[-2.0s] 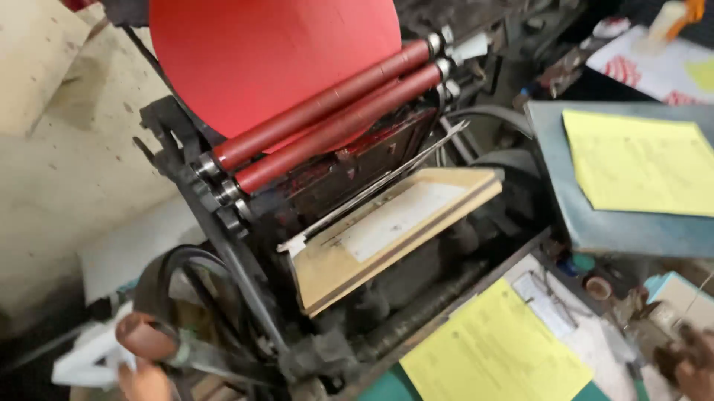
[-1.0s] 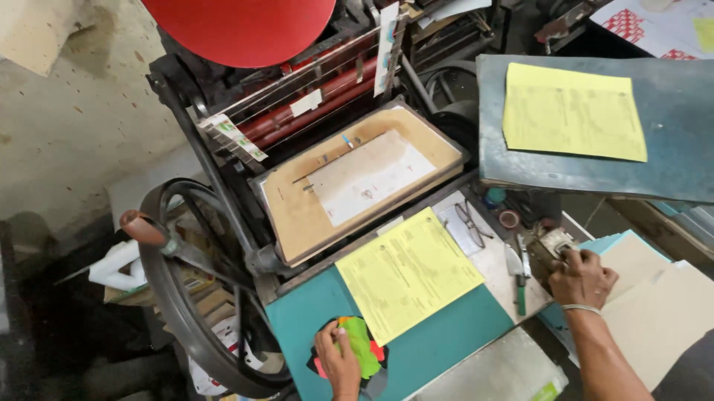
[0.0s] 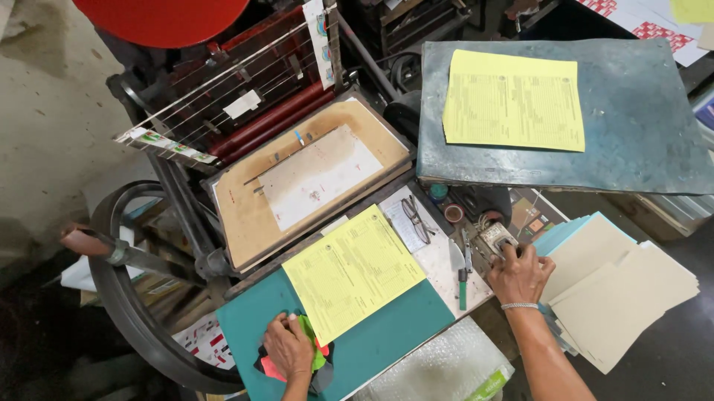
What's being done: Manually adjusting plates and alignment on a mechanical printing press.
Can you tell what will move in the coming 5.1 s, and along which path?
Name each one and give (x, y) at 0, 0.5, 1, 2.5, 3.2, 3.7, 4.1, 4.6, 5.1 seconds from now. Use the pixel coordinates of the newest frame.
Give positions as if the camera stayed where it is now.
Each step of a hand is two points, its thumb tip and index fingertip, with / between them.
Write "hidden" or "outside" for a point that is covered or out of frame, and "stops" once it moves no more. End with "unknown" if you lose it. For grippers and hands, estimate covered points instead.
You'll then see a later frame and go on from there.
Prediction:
left hand: (293, 315)/(284, 316) (295, 316)/(285, 316) (296, 316)/(286, 316) (297, 316)/(286, 316) (297, 316)/(286, 316) (296, 316)/(284, 315) (293, 318)/(281, 317) (303, 341)/(291, 328) (301, 333)/(286, 323)
right hand: (498, 259)/(504, 251) (496, 260)/(504, 251) (499, 261)/(505, 252) (497, 260)/(505, 252) (500, 263)/(506, 252) (497, 260)/(504, 250) (499, 264)/(506, 253) (503, 274)/(513, 250) (506, 274)/(510, 250)

